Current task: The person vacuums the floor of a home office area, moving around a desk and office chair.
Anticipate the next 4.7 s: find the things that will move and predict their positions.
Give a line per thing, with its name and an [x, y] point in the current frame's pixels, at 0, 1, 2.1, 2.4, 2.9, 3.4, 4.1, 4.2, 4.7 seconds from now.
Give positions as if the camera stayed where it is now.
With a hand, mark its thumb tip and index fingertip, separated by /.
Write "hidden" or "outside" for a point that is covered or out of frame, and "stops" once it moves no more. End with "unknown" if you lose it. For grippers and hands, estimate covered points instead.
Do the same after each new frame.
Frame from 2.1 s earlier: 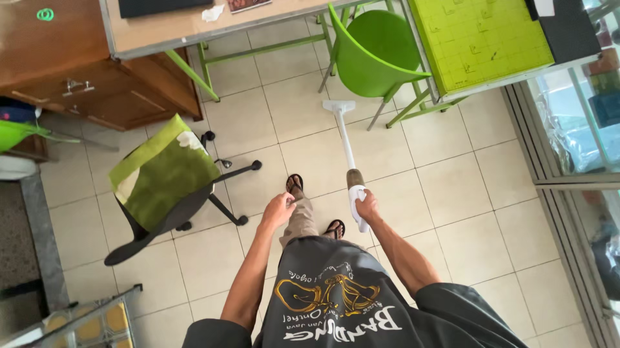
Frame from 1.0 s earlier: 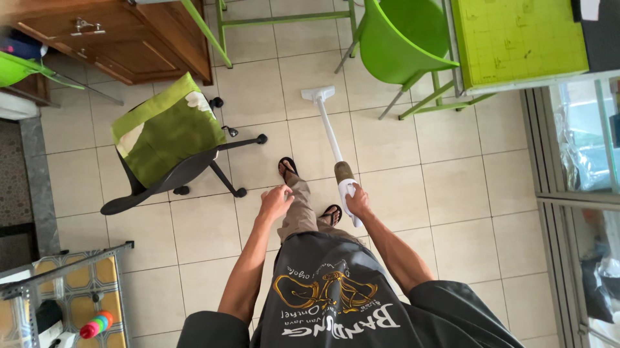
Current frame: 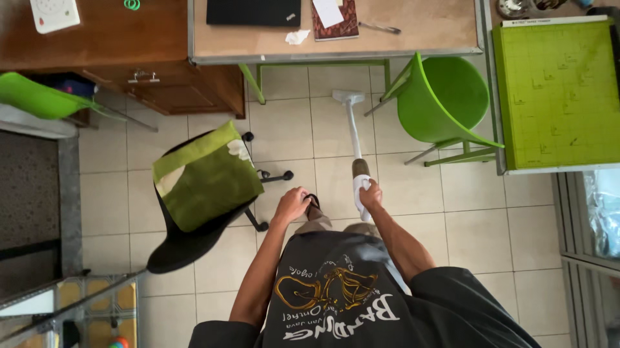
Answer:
white cordless stick vacuum: [358, 159] [377, 116] [366, 137] [363, 148] [374, 176] [377, 199] [365, 206] [361, 201] [346, 172]
left hand: [310, 199]/[307, 194] [305, 175]/[302, 170] [303, 181]/[300, 175] [302, 186]/[300, 180] [305, 203]/[303, 197] [320, 228]/[316, 223] [316, 238]/[312, 233] [314, 237]/[311, 232] [310, 220]/[306, 214]
right hand: [359, 183]/[369, 172] [378, 136]/[387, 128] [360, 160]/[372, 153] [364, 172]/[375, 162] [382, 204]/[389, 192] [389, 228]/[393, 213] [378, 236]/[381, 219] [374, 232]/[378, 216] [356, 201]/[361, 186]

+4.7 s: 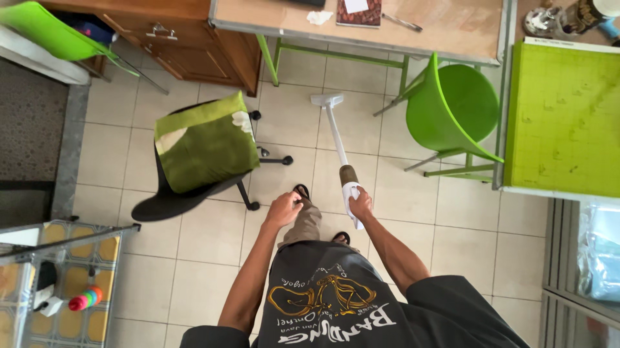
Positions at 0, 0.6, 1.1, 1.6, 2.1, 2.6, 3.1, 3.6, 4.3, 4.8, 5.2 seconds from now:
white cordless stick vacuum: [345, 164] [339, 124] [337, 103] [339, 107] [331, 117] [333, 132] [346, 149] [356, 168] [369, 201] [357, 202] [342, 193]
left hand: [301, 204]/[298, 199] [299, 179]/[296, 173] [296, 170]/[292, 164] [300, 169]/[296, 165] [295, 176]/[292, 170] [294, 183]/[292, 177] [293, 193]/[289, 185] [299, 209]/[296, 202] [306, 226]/[302, 219] [302, 231]/[298, 224] [295, 234]/[291, 228]
right hand: [349, 194]/[357, 181] [338, 149]/[348, 140] [335, 126]/[346, 118] [338, 131]/[348, 120] [333, 142]/[342, 131] [339, 158]/[347, 146] [354, 174]/[361, 160] [367, 193]/[372, 178] [380, 231]/[388, 217] [371, 233]/[376, 218] [358, 225]/[363, 211]

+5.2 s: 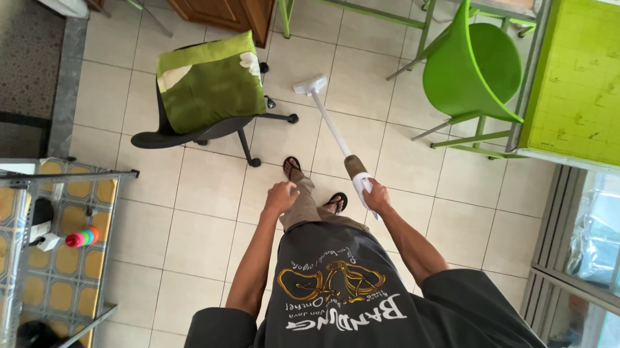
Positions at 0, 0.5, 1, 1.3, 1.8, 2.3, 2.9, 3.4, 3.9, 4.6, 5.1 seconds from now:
white cordless stick vacuum: [349, 156] [321, 147] [310, 144] [321, 148] [347, 164] [363, 177] [354, 158] [341, 137] [330, 113] [321, 103] [335, 102]
left hand: [298, 193]/[294, 187] [294, 192]/[290, 186] [288, 194]/[283, 188] [292, 191]/[287, 185] [303, 189]/[299, 181] [307, 179]/[306, 173] [301, 183]/[299, 177] [294, 175]/[293, 169] [291, 160]/[286, 154] [287, 135]/[284, 127] [292, 134]/[289, 127]
right hand: [362, 188]/[368, 175] [338, 177]/[341, 163] [331, 170]/[330, 157] [341, 175]/[342, 162] [366, 195]/[370, 180] [381, 209]/[385, 195] [368, 191]/[373, 176] [353, 168]/[358, 155] [342, 143]/[347, 131] [334, 132]/[339, 120] [349, 131]/[353, 119]

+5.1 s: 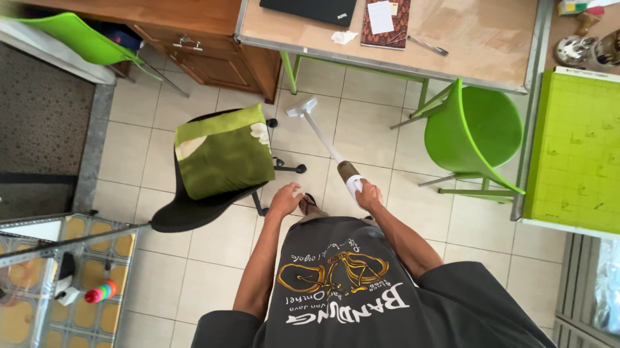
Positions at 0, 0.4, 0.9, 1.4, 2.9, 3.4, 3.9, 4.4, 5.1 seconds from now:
white cordless stick vacuum: [342, 161] [368, 168] [390, 170] [370, 146] [332, 124] [347, 140] [365, 161] [374, 178] [369, 188]
left hand: [302, 194]/[298, 187] [315, 203]/[311, 199] [321, 221]/[313, 216] [320, 214]/[314, 208] [308, 199]/[304, 195] [316, 205]/[311, 201] [319, 214]/[314, 209] [321, 228]/[315, 222] [317, 237]/[312, 230]
right hand: [356, 190]/[360, 177] [383, 196]/[387, 184] [402, 198]/[407, 184] [378, 171]/[384, 159] [341, 150]/[347, 138] [359, 167]/[366, 153] [376, 188]/[383, 174] [386, 206]/[392, 189] [373, 216]/[383, 198]

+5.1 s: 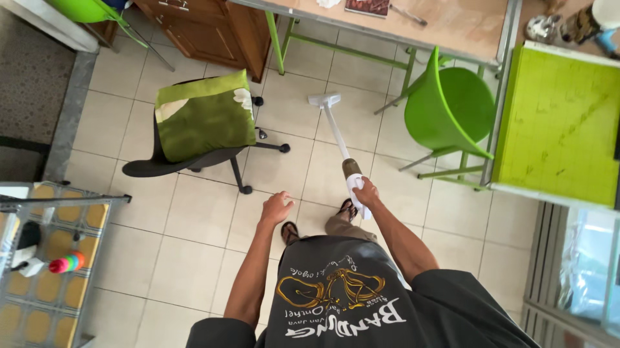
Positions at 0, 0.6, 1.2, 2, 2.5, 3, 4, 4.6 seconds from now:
white cordless stick vacuum: [348, 159] [328, 179] [325, 183] [336, 147] [348, 128] [357, 118] [353, 123] [329, 123]
left hand: [293, 202]/[290, 196] [273, 217]/[271, 210] [269, 220]/[267, 213] [277, 198]/[274, 192] [287, 181]/[284, 176] [295, 173]/[291, 168] [273, 180]/[271, 174] [259, 187]/[257, 182]
right hand: [350, 185]/[361, 170] [323, 208]/[338, 196] [323, 213]/[333, 202] [334, 177]/[345, 168] [347, 154]/[357, 147] [358, 144]/[367, 137] [345, 140]/[352, 136] [326, 142]/[336, 137]

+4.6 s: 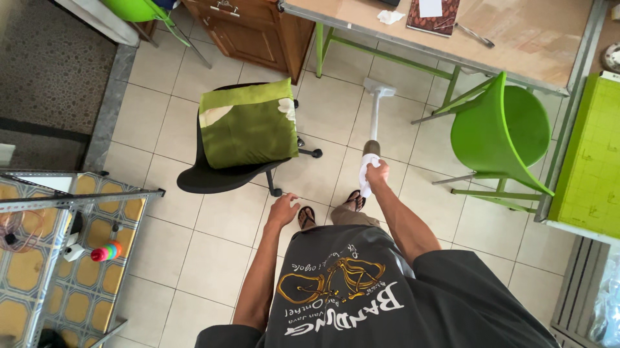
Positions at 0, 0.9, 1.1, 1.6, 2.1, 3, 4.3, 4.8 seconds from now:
white cordless stick vacuum: [373, 142] [339, 167] [338, 175] [357, 189] [393, 201] [422, 220] [371, 203] [361, 197]
left hand: [299, 204]/[296, 198] [288, 223]/[286, 215] [291, 225]/[289, 217] [309, 222]/[307, 214] [339, 228]/[337, 220] [342, 232]/[339, 222] [304, 234]/[302, 226] [350, 219]/[346, 213]
right hand: [369, 162]/[379, 156] [340, 191]/[350, 181] [341, 201]/[350, 189] [366, 215]/[373, 202] [398, 227]/[405, 215] [416, 249]/[427, 242] [366, 230]/[376, 222] [350, 233]/[361, 218]

